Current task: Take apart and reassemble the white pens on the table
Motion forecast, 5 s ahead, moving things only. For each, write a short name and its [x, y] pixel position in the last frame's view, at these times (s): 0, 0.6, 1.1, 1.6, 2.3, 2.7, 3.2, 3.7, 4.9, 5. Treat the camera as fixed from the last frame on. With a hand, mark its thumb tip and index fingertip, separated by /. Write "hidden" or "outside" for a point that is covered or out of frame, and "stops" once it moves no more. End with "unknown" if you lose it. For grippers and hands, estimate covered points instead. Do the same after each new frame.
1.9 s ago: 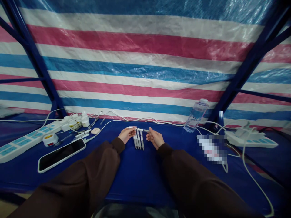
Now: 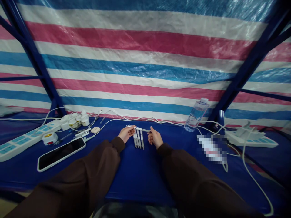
white pen with grey grip: [139, 128] [138, 129] [136, 126] [134, 129] [134, 130] [135, 131] [138, 133] [146, 132] [145, 137] [145, 138]
left hand: [135, 126]/[136, 126] [135, 126]/[136, 126] [133, 123]/[131, 122] [131, 122]/[127, 119] [133, 123]/[128, 118] [133, 124]/[130, 120] [138, 128]/[134, 123] [141, 135]/[143, 130] [137, 137]/[143, 137] [136, 137]/[143, 138]
right hand: [150, 127]/[150, 134] [147, 129]/[148, 134] [149, 127]/[149, 136] [150, 127]/[148, 134] [149, 128]/[148, 134] [149, 128]/[148, 135] [138, 144]/[143, 141] [145, 137]/[148, 141] stops

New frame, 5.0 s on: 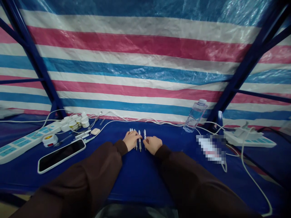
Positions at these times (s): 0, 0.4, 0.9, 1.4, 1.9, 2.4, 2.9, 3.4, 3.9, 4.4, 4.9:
white pen with grey grip: [140, 141] [139, 141] [137, 143] [137, 144] [139, 135] [136, 129] [138, 132] [139, 133] stops
left hand: [136, 138]/[142, 139] [137, 137]/[141, 139] [135, 139]/[138, 141] [135, 141]/[140, 143] [137, 134]/[141, 133] [136, 129]/[137, 129] [136, 132]/[139, 132] [137, 134]/[139, 134] [138, 135]/[139, 135] [140, 135]/[140, 135] [140, 136]/[140, 136]
right hand: [145, 139]/[147, 144] [145, 139]/[147, 144] [145, 139]/[148, 145] [145, 139]/[147, 144] [145, 140]/[147, 144] [145, 137]/[148, 140] [148, 135]/[144, 130] [148, 136]/[144, 132] [149, 136]/[145, 132] [147, 136]/[144, 132] [146, 136]/[143, 134]

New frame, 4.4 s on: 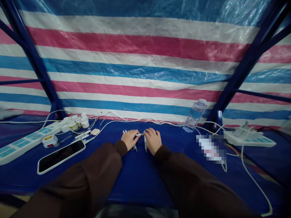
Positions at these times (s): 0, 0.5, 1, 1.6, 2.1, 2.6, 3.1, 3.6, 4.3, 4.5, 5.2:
white pen with grey grip: [139, 134] [138, 135] [139, 136] [139, 136] [138, 133] [136, 129] [132, 127] [131, 127] [130, 126] [132, 128] [137, 131]
left hand: [139, 135]/[139, 135] [140, 136]/[140, 136] [141, 137]/[141, 137] [141, 137]/[141, 137] [138, 133]/[139, 133] [136, 129]/[138, 128] [134, 128]/[135, 125] [134, 126]/[134, 127] [133, 125]/[134, 126] [136, 129]/[135, 126] [137, 133]/[139, 131]
right hand: [147, 136]/[143, 132] [145, 136]/[143, 134] [145, 137]/[142, 136] [146, 137]/[143, 137] [149, 136]/[143, 133] [150, 133]/[145, 130] [151, 132]/[148, 129] [151, 130]/[153, 125] [150, 131]/[154, 124] [151, 132]/[149, 125] [152, 134]/[145, 131]

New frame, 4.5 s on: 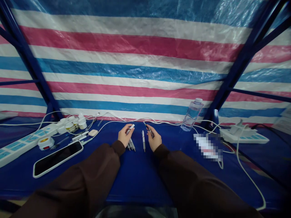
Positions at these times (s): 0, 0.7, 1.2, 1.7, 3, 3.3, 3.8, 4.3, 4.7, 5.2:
white pen with grey grip: [130, 128] [135, 132] [137, 133] stops
left hand: [134, 129]/[133, 126] [135, 133]/[138, 131] [136, 134]/[139, 132] [138, 135]/[139, 133] stops
right hand: [149, 132]/[147, 124] [150, 134]/[144, 131] [147, 135]/[143, 131] [142, 136]/[139, 134] [145, 131]/[145, 133] [145, 129]/[146, 136] [146, 128]/[150, 138] [146, 129]/[150, 136] stops

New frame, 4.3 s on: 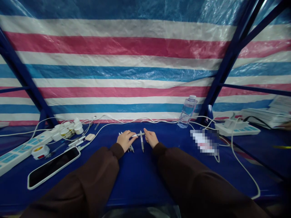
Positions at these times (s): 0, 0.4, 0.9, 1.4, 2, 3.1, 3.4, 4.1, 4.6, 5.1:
white pen with grey grip: [136, 135] [136, 135] [136, 135] [136, 134] [129, 130] [130, 135] [130, 135] [130, 135] [130, 134] [136, 135]
left hand: [137, 137]/[136, 135] [136, 136]/[135, 134] [136, 136]/[136, 134] [136, 136]/[135, 135] [127, 127]/[120, 121] [127, 127]/[123, 125] [126, 126]/[122, 123] [125, 126]/[121, 126] [126, 127]/[122, 125] [131, 133]/[130, 124]
right hand: [144, 129]/[148, 136] [144, 130]/[147, 135] [143, 130]/[146, 135] [143, 130]/[146, 137] [136, 138]/[139, 140] [145, 128]/[142, 135] [144, 128]/[142, 135] [144, 129]/[142, 136] [137, 139]/[139, 144] [138, 143]/[140, 144]

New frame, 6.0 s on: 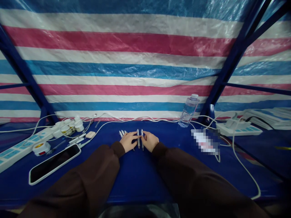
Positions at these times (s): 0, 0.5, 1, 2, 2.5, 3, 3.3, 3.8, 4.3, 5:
white pen with grey grip: hidden hidden hidden hidden [130, 142] [130, 133] [133, 130] [136, 135] [137, 131] [137, 131]
left hand: [136, 141]/[142, 137] [138, 142]/[142, 137] [138, 142]/[141, 137] [137, 139]/[139, 134] [132, 136]/[126, 135] [132, 131]/[129, 135] [134, 131]/[133, 130] [137, 134]/[139, 134] [134, 131]/[135, 131] [136, 133]/[136, 131]
right hand: [142, 136]/[141, 133] [141, 137]/[140, 134] [141, 137]/[139, 134] [141, 137]/[140, 134] [142, 136]/[141, 134] [142, 136]/[141, 134] [145, 134]/[143, 128] [147, 132]/[142, 126] [146, 132]/[141, 129] [146, 133]/[142, 129]

